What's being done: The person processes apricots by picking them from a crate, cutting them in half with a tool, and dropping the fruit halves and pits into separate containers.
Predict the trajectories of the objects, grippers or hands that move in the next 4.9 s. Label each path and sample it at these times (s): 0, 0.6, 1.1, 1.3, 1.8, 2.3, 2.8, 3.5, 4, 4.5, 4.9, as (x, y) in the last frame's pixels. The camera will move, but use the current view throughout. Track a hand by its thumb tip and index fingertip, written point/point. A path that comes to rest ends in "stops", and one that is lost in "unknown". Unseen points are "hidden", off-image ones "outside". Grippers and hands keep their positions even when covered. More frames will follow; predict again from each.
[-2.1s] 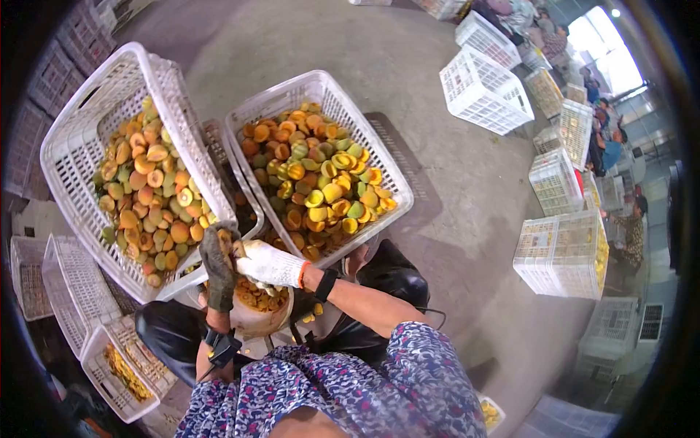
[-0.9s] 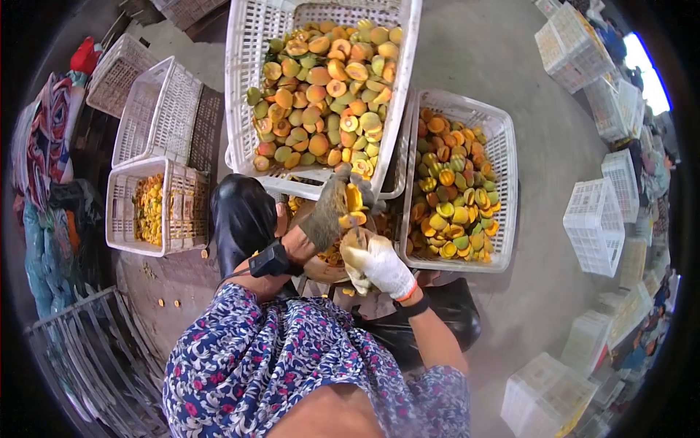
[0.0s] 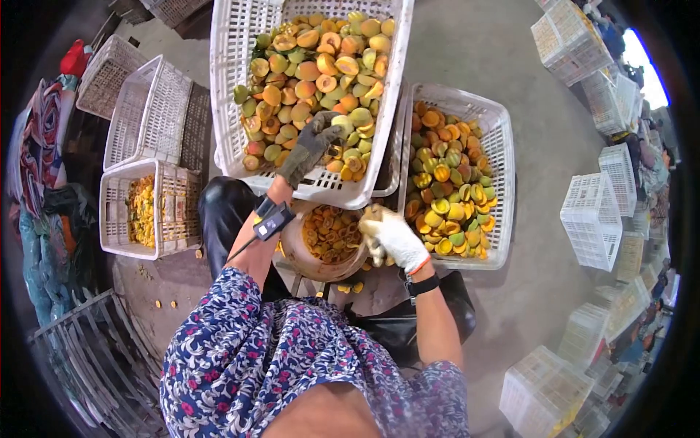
metal pitting tool with wooden handle: (373, 214) (370, 197) (366, 205) (367, 207) (367, 203) (367, 206) (348, 223) (353, 243) (386, 191) (391, 197) (380, 203)
apricot half: hidden (359, 178) (362, 188) (362, 195) (365, 188) (366, 192) (345, 206) hidden hidden hidden hidden
apricot half: hidden hidden hidden hidden hidden hidden hidden hidden (373, 166) (390, 180) (380, 184)
left hand: (339, 128)/(341, 119) (344, 161)/(372, 164) (352, 171)/(373, 181) (353, 169)/(376, 184) (357, 167)/(376, 178) (361, 168)/(375, 183) (343, 167)/(347, 205) (363, 127)/(364, 109) (361, 157)/(380, 151) (382, 186)/(392, 165) (372, 183)/(386, 173)
right hand: (364, 225)/(366, 229) (359, 212)/(369, 200) (358, 218)/(361, 215) (356, 220)/(359, 224) (356, 212)/(361, 225) (359, 219)/(360, 223) (343, 234)/(354, 253) (349, 254)/(352, 251) (372, 204)/(379, 198) (379, 211)/(387, 202) (370, 221)/(373, 209)

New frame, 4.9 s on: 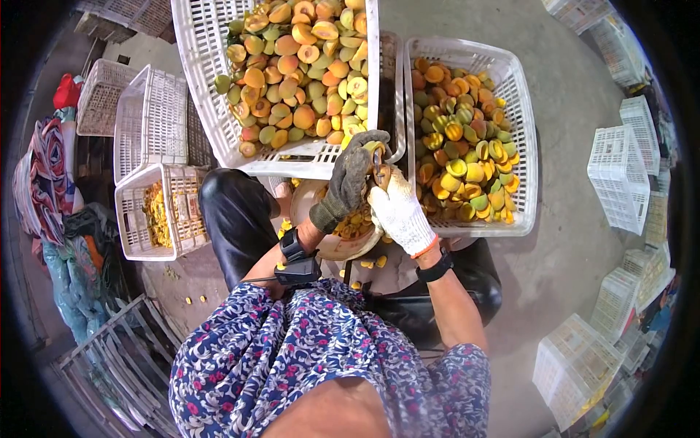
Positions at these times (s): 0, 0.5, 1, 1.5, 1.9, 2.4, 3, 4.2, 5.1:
metal pitting tool with wooden handle: (381, 172) (382, 180) (405, 167) (388, 166) (383, 170) (367, 184) (343, 228) (377, 163) (363, 181)
apricot half: hidden hidden (360, 151) (380, 148) (380, 149) (363, 170) (308, 159) hidden hidden
apricot half: hidden hidden hidden hidden hidden hidden hidden (359, 142) (359, 166)
left hand: (363, 151)/(382, 138) (372, 159)/(382, 155) (358, 135)/(377, 141) (364, 141)/(385, 128) (369, 148)/(383, 132) (358, 135)/(374, 165) (286, 137)/(304, 144) (358, 151)/(358, 125) (363, 172)/(367, 150)
right hand: (371, 193)/(374, 180) (375, 197)/(379, 197) (388, 180)/(399, 170) (376, 181)/(387, 171) (372, 180)/(373, 184) (356, 199)/(362, 211) (344, 243)/(349, 243) (367, 177)/(378, 168) (357, 198)/(359, 201)

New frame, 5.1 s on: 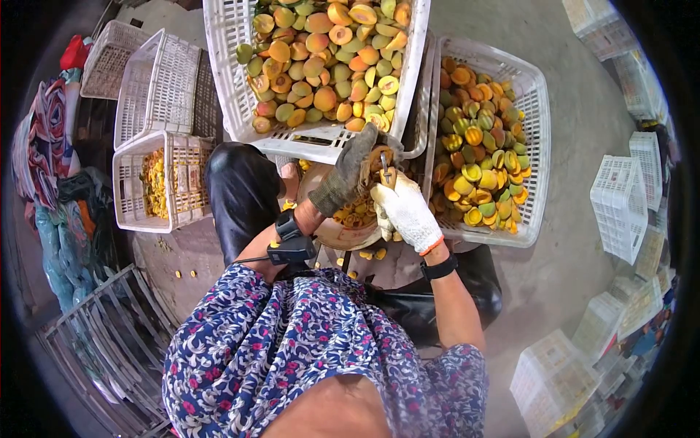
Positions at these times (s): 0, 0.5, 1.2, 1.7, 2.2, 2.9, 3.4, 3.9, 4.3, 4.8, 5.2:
metal pitting tool with wooden handle: (387, 174) (367, 198) (374, 206) (378, 185) (390, 149) (382, 169) (370, 221) (375, 205) (396, 143) (394, 134) (379, 162)
apricot half: (382, 158) (367, 182) hidden hidden hidden hidden hidden hidden hidden hidden hidden
apricot half: hidden hidden hidden (329, 95) (377, 127) (382, 150) (344, 124) hidden hidden hidden hidden
apricot half: hidden hidden hidden hidden hidden hidden hidden hidden (355, 88) (379, 112) (376, 139)
left hand: (386, 164)/(391, 142) (369, 147)/(382, 181) (338, 101)/(342, 86) (329, 98)/(332, 81) (359, 130)/(371, 103) (381, 125)/(397, 138) (341, 100)/(365, 106) (294, 59)/(300, 46) (334, 67)/(365, 77) (356, 93)/(390, 99) (380, 104)/(395, 136)
right hand: (379, 190)/(380, 194) (357, 211)/(365, 218) (370, 222)/(374, 222) (373, 203)/(376, 192) (371, 165)/(377, 162) (376, 182)/(378, 187) (364, 233)/(368, 230) (373, 224)/(377, 217) (382, 164)/(394, 150) (381, 155)/(385, 141) (370, 175)/(377, 185)

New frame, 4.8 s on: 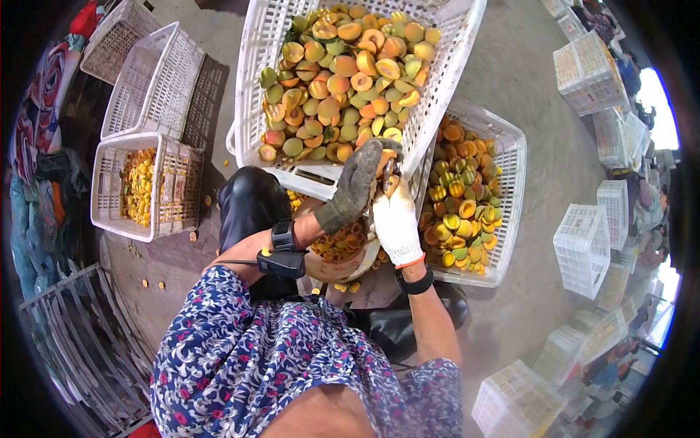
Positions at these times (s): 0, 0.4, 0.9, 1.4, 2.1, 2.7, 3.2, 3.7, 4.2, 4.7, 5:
metal pitting tool with wooden handle: (392, 182) (376, 205) (357, 233) (367, 219) (383, 189) (440, 200) (384, 188) (384, 190) (377, 201) (358, 232) (362, 230)
apricot half: (386, 162) (380, 185) (421, 153) hidden hidden hidden hidden hidden hidden hidden hidden
apricot half: hidden hidden hidden hidden hidden hidden (366, 157) (385, 172) (376, 185) (342, 172) (460, 142)
left hand: (371, 144)/(395, 152) (390, 157)/(394, 184) (403, 134)/(412, 128) (322, 132)/(311, 125) (376, 187)/(384, 164) (344, 142)/(341, 130) (362, 148)/(369, 144) (377, 162)/(396, 160) (373, 157)/(392, 180) (335, 146)/(354, 153) (369, 140)/(368, 117)
right hand: (378, 199)/(382, 187) (367, 216)/(372, 225) (356, 247)/(353, 241) (363, 236)/(367, 237) (372, 200)/(381, 189) (421, 198)/(419, 198) (371, 198)/(377, 191) (375, 203)/(380, 189) (367, 214)/(368, 221) (353, 245)/(356, 244) (360, 244)/(361, 239)

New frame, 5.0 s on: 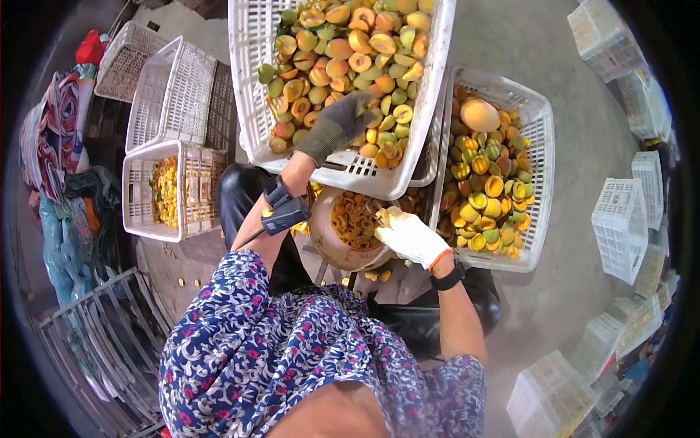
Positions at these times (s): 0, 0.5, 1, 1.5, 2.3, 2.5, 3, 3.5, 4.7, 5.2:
metal pitting tool with wooden handle: (383, 217) (404, 178) (407, 173) (400, 178) (388, 197) (385, 198) (385, 220) (380, 228) (393, 203) (418, 178)
apricot half: hidden (368, 137) (394, 156) (392, 158) (388, 178) (386, 179) (333, 137) hidden hidden hidden
left hand: (380, 122)/(378, 98) (361, 117)/(382, 128) (383, 139)/(406, 139) (384, 150)/(404, 148) (389, 160)/(395, 181) (389, 158)/(394, 184) (344, 130)/(346, 123) (321, 141)/(321, 135) (339, 142)/(337, 134) (384, 151)/(397, 144)
right hand: (380, 232)/(383, 226) (390, 193)/(397, 189) (393, 184)/(400, 180) (387, 188)/(390, 190) (373, 214)/(381, 207) (375, 212)/(376, 220) (378, 232)/(385, 227) (380, 238)/(386, 234) (389, 218)/(392, 214) (404, 184)/(405, 191)

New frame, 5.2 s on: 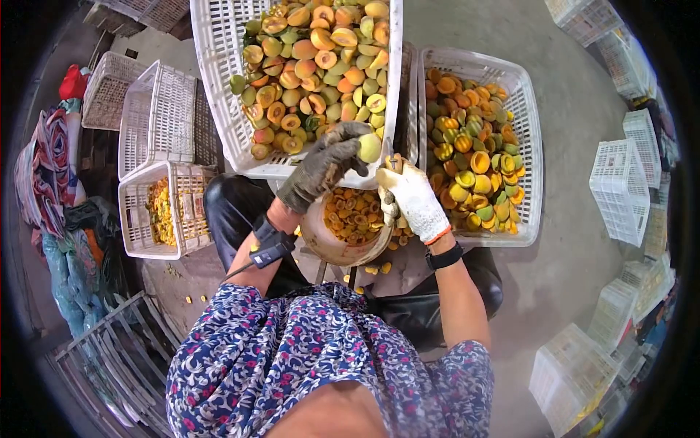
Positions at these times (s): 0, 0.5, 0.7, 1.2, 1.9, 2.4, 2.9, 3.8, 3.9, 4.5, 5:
metal pitting tool with wooden handle: (395, 163) (381, 169) (379, 168) (374, 175) (356, 206) (370, 210) (388, 170) (388, 173) (381, 178) (356, 208) (374, 214)
greenish apricot half: (369, 148) (361, 151) (364, 153) (364, 162) (343, 173) (485, 108) hidden hidden hidden hidden hidden
apricot half: hidden hidden hidden hidden hidden hidden (344, 130) (382, 153) (377, 161) (351, 190) (451, 100)
left hand: (355, 141)/(369, 133) (368, 149)/(374, 141) (376, 156)/(371, 139) (363, 156)/(370, 154) (336, 153)/(361, 173) (338, 133)/(340, 123) (335, 129)/(347, 123) (372, 148)/(389, 142) (367, 145)/(389, 148) (344, 160)/(360, 188) (365, 126)/(362, 119)
right hand: (381, 172)/(383, 179) (369, 184)/(378, 177) (370, 188)/(375, 177) (367, 192)/(370, 195) (353, 219)/(365, 232) (370, 229)/(374, 221) (376, 189)/(380, 185) (377, 191)/(379, 179) (375, 193)/(373, 188) (357, 225)/(366, 235) (376, 230)/(382, 229)

